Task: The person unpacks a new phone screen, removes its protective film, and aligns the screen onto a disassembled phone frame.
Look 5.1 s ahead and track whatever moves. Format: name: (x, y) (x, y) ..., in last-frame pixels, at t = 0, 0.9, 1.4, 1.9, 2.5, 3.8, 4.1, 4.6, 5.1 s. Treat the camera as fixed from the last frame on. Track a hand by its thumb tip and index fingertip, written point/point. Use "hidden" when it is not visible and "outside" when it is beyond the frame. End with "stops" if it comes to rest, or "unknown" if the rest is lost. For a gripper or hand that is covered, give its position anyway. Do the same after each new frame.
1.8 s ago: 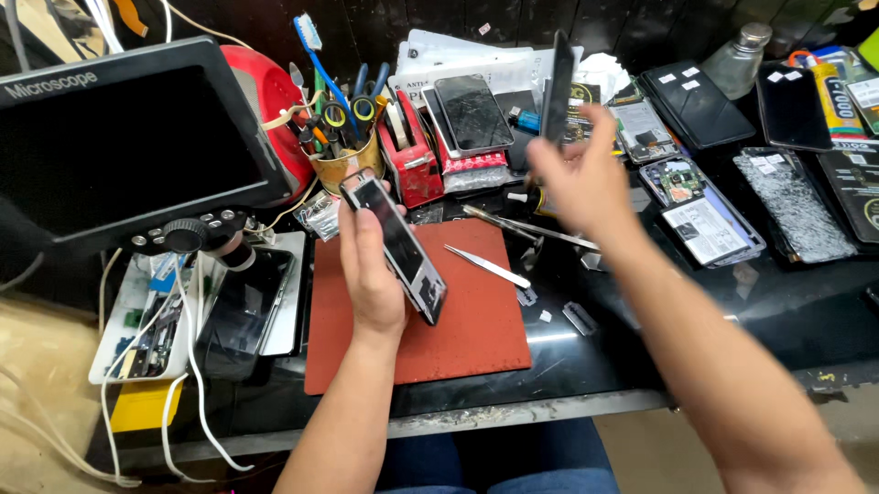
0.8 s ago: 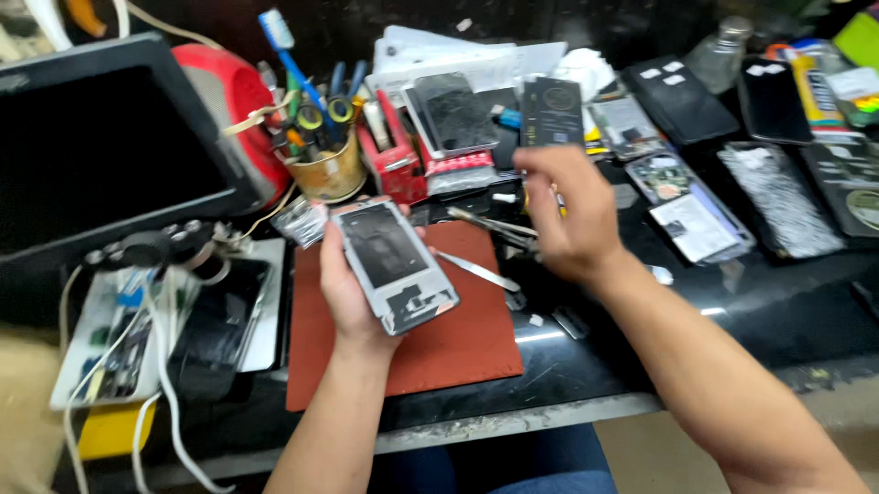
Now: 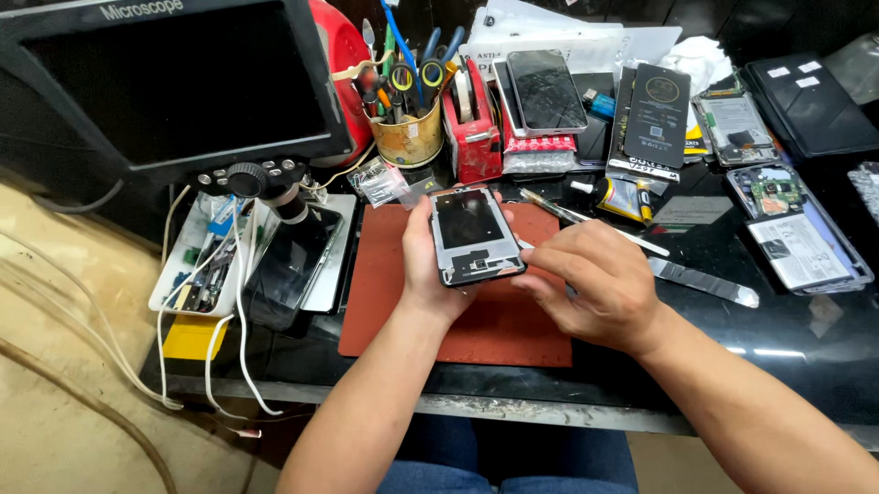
disassembled phone frame: (474, 235) (476, 233) (478, 234) (479, 234) (488, 228) (495, 231) (472, 231) stops
left hand: (431, 194)/(469, 185) (426, 190)/(475, 186) (435, 188)/(478, 196) (436, 191)/(481, 199) (469, 188)/(470, 182) (475, 190)/(482, 192) (426, 184)/(484, 186) (421, 194)/(459, 184) (422, 194)/(461, 185)
right hand: (521, 272)/(522, 256) (520, 262)/(521, 247) (519, 261)/(520, 248) (519, 260)/(521, 246) (527, 262)/(534, 236) (518, 261)/(543, 228) (499, 269)/(525, 252) (498, 270)/(519, 243) (501, 268)/(519, 246)

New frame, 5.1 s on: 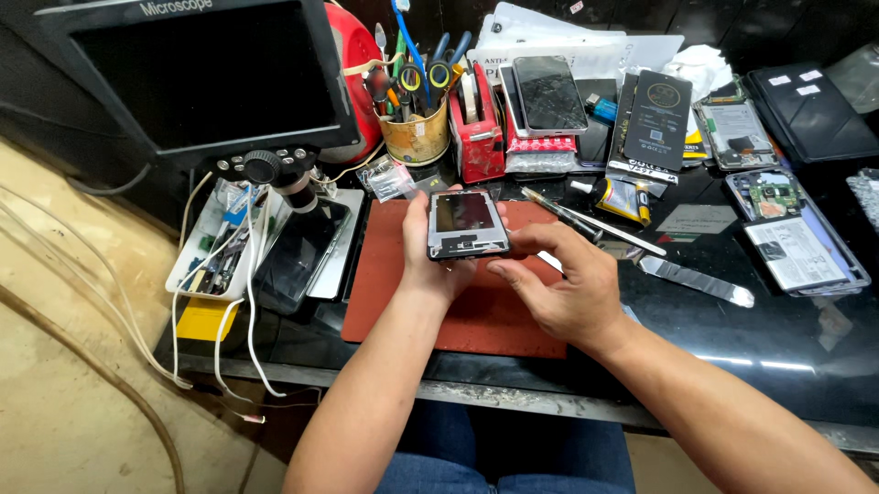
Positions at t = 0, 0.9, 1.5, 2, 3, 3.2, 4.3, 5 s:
disassembled phone frame: (467, 224) (468, 226) (452, 224) (451, 226) (453, 223) (448, 226) (449, 227) (437, 224)
left hand: (425, 190)/(464, 183) (431, 182)/(462, 185) (418, 192)/(451, 183) (421, 191)/(450, 176) (419, 193)/(450, 177) (415, 195)/(446, 179) (413, 191)/(439, 180) (396, 179)/(402, 151)
right hand: (496, 258)/(513, 236) (487, 263)/(511, 251) (437, 265)/(501, 237) (432, 270)/(497, 246) (427, 271)/(506, 232) (416, 276)/(498, 243) (419, 277)/(500, 241) (450, 301)/(509, 245)

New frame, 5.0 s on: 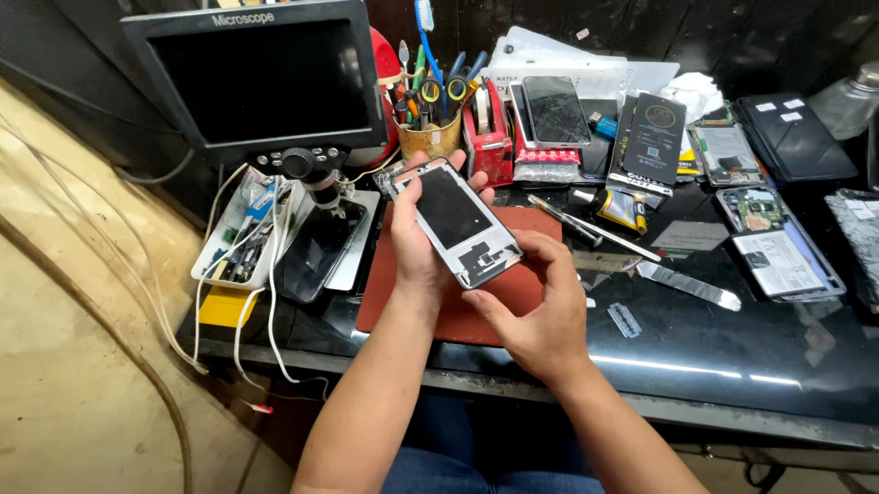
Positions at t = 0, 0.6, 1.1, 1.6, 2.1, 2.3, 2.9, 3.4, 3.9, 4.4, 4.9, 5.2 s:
disassembled phone frame: (456, 222) (477, 231) (470, 231) (472, 229) (473, 230) (472, 230) (487, 216) (485, 225) (483, 227) (487, 228) (477, 231) (472, 231)
left hand: (418, 181)/(424, 156) (448, 198)/(464, 189) (451, 197)/(475, 188) (438, 195)/(474, 189) (442, 197)/(473, 188) (445, 195)/(476, 184) (468, 197)/(471, 177) (472, 212)/(476, 181) (470, 211)/(474, 183) (474, 210)/(478, 181) (432, 180)/(450, 174) (446, 182)/(459, 162)
right hand: (467, 291)/(523, 242) (464, 270)/(515, 240) (446, 269)/(504, 239) (445, 269)/(512, 231) (450, 275)/(518, 244) (448, 275)/(516, 245) (466, 269)/(536, 203) (476, 280)/(523, 227) (470, 284)/(519, 237) (479, 280)/(522, 230) (518, 268)/(526, 254) (472, 292)/(483, 289)

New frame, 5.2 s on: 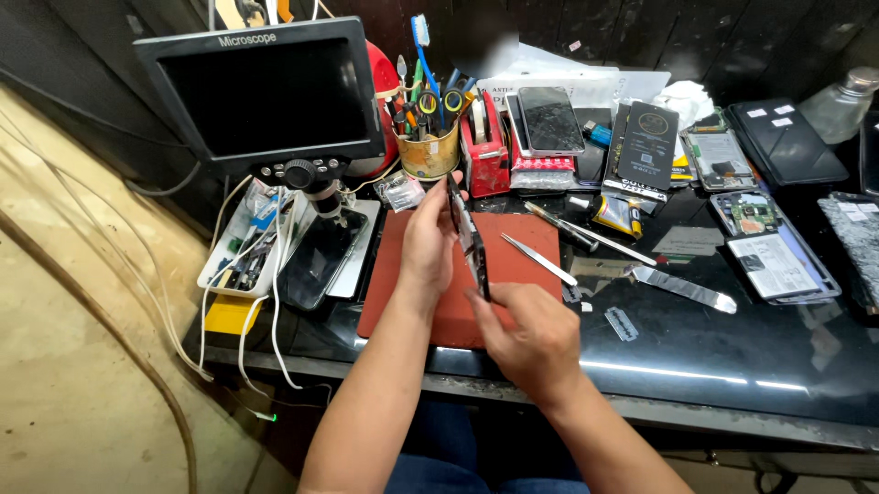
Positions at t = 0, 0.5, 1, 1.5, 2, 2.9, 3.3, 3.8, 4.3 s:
disassembled phone frame: (468, 236) (465, 237) (463, 239) (464, 240) (471, 237) (494, 237) (465, 241) (464, 252) (463, 257)
left hand: (444, 189)/(456, 171) (454, 192)/(459, 175) (453, 194)/(460, 177) (454, 193)/(461, 176) (457, 188)/(466, 169) (446, 190)/(458, 177) (403, 184)/(445, 165) stops
right hand: (468, 295)/(479, 293) (459, 293)/(474, 292) (454, 292)/(471, 289) (454, 293)/(470, 292) (466, 286)/(479, 284) (480, 289)/(493, 302) (452, 300)/(460, 305) (508, 274)/(501, 265) (493, 282)/(492, 279)

